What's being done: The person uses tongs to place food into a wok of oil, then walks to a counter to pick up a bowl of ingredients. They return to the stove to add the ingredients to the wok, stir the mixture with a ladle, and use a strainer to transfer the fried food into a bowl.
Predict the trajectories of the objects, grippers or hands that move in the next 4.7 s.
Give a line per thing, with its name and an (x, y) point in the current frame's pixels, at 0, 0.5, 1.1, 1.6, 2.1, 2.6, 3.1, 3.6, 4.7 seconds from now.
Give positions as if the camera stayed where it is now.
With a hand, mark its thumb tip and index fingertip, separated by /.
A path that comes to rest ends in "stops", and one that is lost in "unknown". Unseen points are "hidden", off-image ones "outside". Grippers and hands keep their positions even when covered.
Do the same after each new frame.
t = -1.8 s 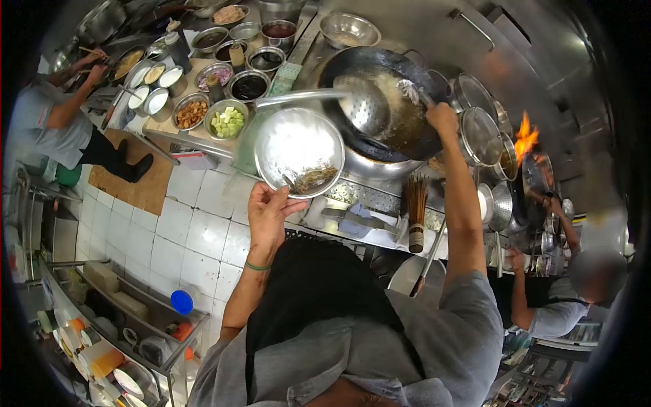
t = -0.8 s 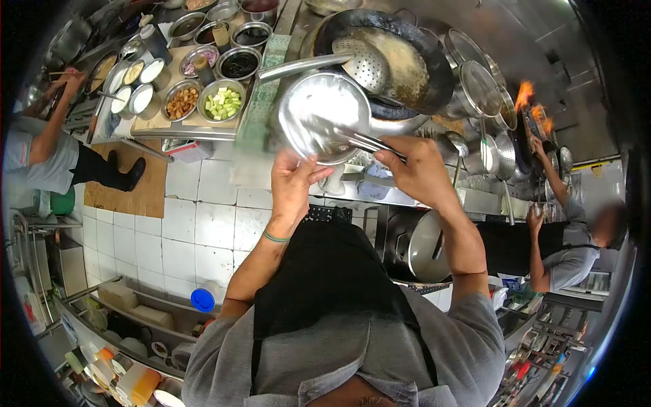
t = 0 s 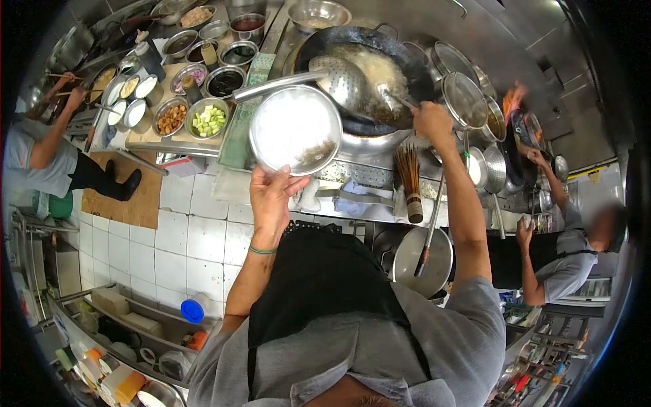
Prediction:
shallow steel bowl of white starch: (295, 130) (275, 138) (285, 140) (295, 151) (258, 142) (395, 192) (442, 337) outside outside
metal tongs: (403, 101) (343, 161) (354, 143) (420, 89) (433, 113) (430, 219) (458, 329) (437, 401) (433, 343)
starch-coated shrimp: (316, 153) (305, 159) (311, 125) (410, 79) hidden hidden hidden hidden hidden
left hand: (286, 165)/(282, 167) (281, 172)/(275, 174) (286, 172)/(285, 162) (282, 182)/(279, 180) (272, 192)/(265, 196) (308, 205)/(301, 203) (382, 286)/(379, 282) (397, 397)/(397, 394) (297, 281)/(298, 277)
right hand: (418, 106)/(426, 107) (370, 174)/(373, 156) (391, 165)/(391, 146) (430, 103)/(438, 104) (441, 138)/(447, 140) (432, 248)/(417, 248) (447, 347)/(435, 345) outside/(423, 403) (424, 364)/(421, 354)

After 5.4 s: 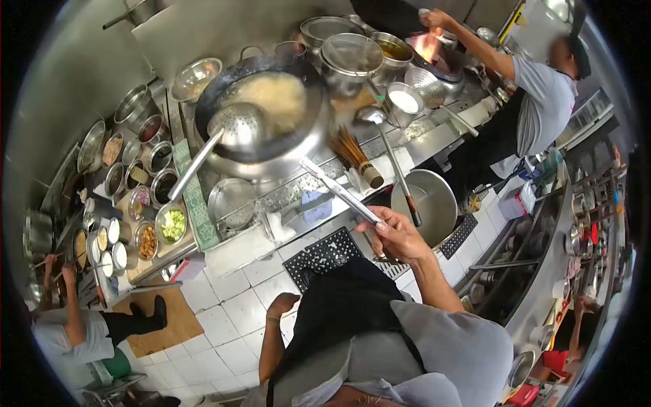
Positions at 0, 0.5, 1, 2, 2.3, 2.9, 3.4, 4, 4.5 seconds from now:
metal tongs: (342, 192) (352, 114) (379, 55) (361, 32) (357, 28) (376, 151) (374, 157) stops
wire mesh strainer with green-banded handle: (352, 54) (352, 54) (334, 46) (253, 93) (252, 102) (193, 135) (211, 116) (303, 37) (283, 48)
left hand: (296, 301)/(297, 298) (391, 146)/(394, 155) (362, 113)/(371, 119) (319, 193)/(327, 198) (309, 214)/(309, 217) (249, 285)/(248, 276) (294, 275)/(294, 273) (375, 405)/(386, 373) unknown
right hand: (380, 226)/(364, 213) (401, 150)/(380, 141) (408, 81)/(400, 74) (349, 32)/(354, 33) (365, 35)/(370, 36) (386, 164)/(392, 159) (373, 186)/(372, 182) (361, 147)/(353, 136) (338, 121)/(334, 115)

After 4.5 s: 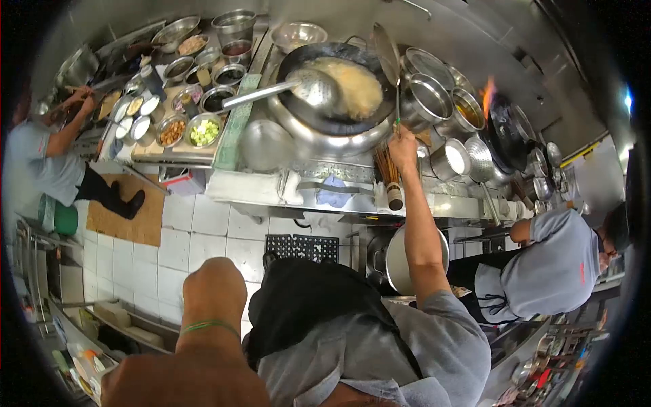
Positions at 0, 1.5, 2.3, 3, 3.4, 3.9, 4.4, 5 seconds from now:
wire mesh strainer with green-banded handle: (386, 55) (348, 47) (331, 39) (315, 44) (356, 47) (357, 53) (345, 58) (351, 67)
right hand: (396, 134)/(396, 128) (369, 127)/(368, 124) (359, 127)/(360, 119) (350, 123)/(350, 116) (374, 120)/(373, 114) (367, 130)/(366, 125) (364, 150)/(362, 146) (363, 156)/(362, 151)

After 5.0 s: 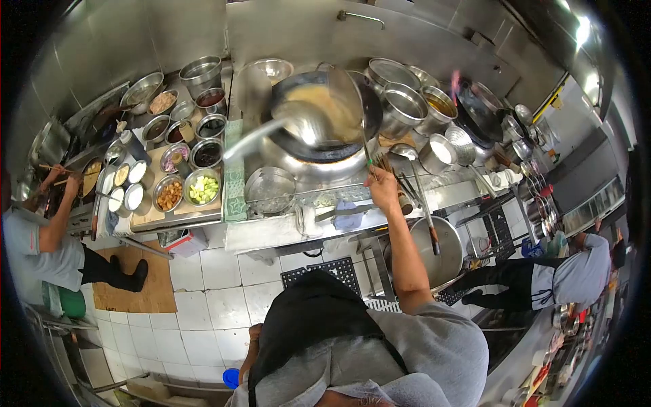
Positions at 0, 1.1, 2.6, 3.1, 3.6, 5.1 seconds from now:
wire mesh strainer with green-banded handle: (346, 97) (341, 105) (348, 104) (369, 96) (356, 75) (366, 78)
left hand: (267, 325)/(264, 327) (272, 325)/(268, 327) (267, 318)/(263, 320) (270, 330)/(266, 333) (268, 320)/(264, 321) (293, 297)/(290, 302)
right hand: (371, 175)/(368, 170) (377, 179)/(374, 170) (376, 150)/(375, 148) (383, 160)/(382, 157) (377, 160)/(374, 151) (396, 173)/(396, 161)

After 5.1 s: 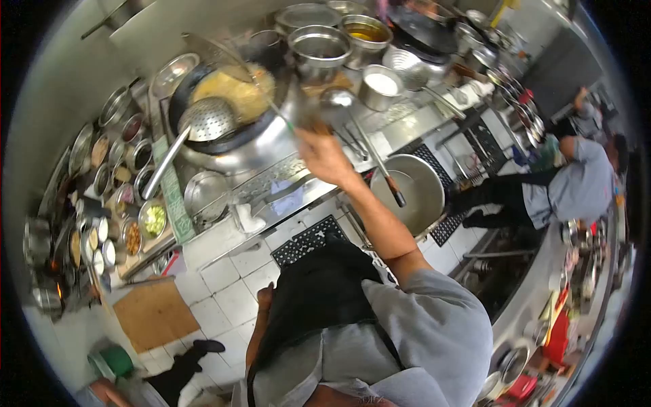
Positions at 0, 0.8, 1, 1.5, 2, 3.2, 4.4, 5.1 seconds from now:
wire mesh strainer with green-banded handle: (219, 57) (226, 59) (232, 67) (230, 76) (239, 81) (220, 104) (257, 37) (225, 73)
large perforated steel skimmer: (207, 120) (207, 120) (206, 120) (207, 122) (200, 104) (167, 179) (200, 196) (203, 197)
batch of golden fried food pieces: hidden hidden hidden hidden (212, 118) (191, 128) (194, 198) (204, 196)
left hand: (274, 284)/(273, 289) (189, 188)/(181, 178) (167, 184)/(157, 168) (159, 185)/(153, 169) (158, 183)/(155, 175) (196, 253)/(198, 248) (222, 270)/(230, 264) (225, 275)/(235, 273)
right hand: (299, 147)/(296, 132) (298, 125)/(290, 113) (309, 131)/(302, 123) (304, 138)/(297, 129) (300, 129)/(294, 124) (293, 124)/(284, 122) (306, 107)/(301, 101) (282, 125)/(281, 110)

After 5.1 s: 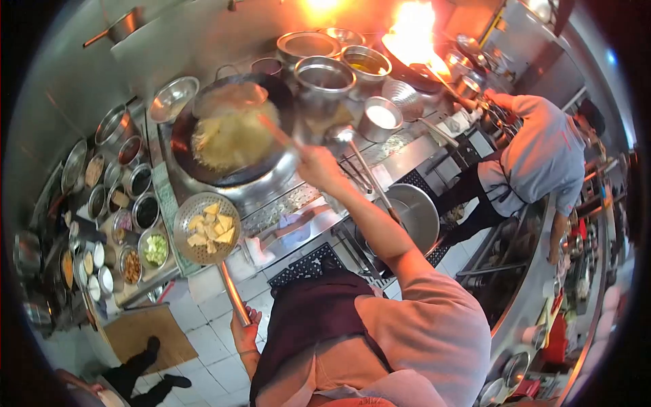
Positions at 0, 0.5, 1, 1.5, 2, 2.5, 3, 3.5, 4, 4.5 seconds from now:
wire mesh strainer with green-banded handle: (230, 102) (234, 125) stops
large perforated steel skimmer: (206, 228) (205, 227) (196, 229) (192, 217) (363, 41) (419, 49) (412, 30) (349, 35) (163, 212) (196, 236)
batch of golden fried food pieces: (211, 228) (210, 228) (206, 231) (203, 211) (372, 44) (411, 52) (421, 72) (421, 72) (421, 72) hidden
left hand: (234, 307)/(244, 305) (224, 296)/(238, 296) (237, 301)/(236, 296) (232, 320)/(233, 322) (365, 67)/(364, 76) (424, 60)/(421, 59) (412, 59)/(412, 59) (327, 75)/(333, 83) (221, 311)/(218, 299) (242, 310)/(241, 302)
right hand: (296, 162)/(294, 146) (330, 185)/(332, 176) (348, 242)/(348, 237) (390, 256)/(387, 252) (420, 256)/(418, 250) (425, 283)/(422, 282) (412, 278)/(409, 276) (427, 247)/(425, 243) (406, 229)/(400, 225) (301, 176)/(301, 156)

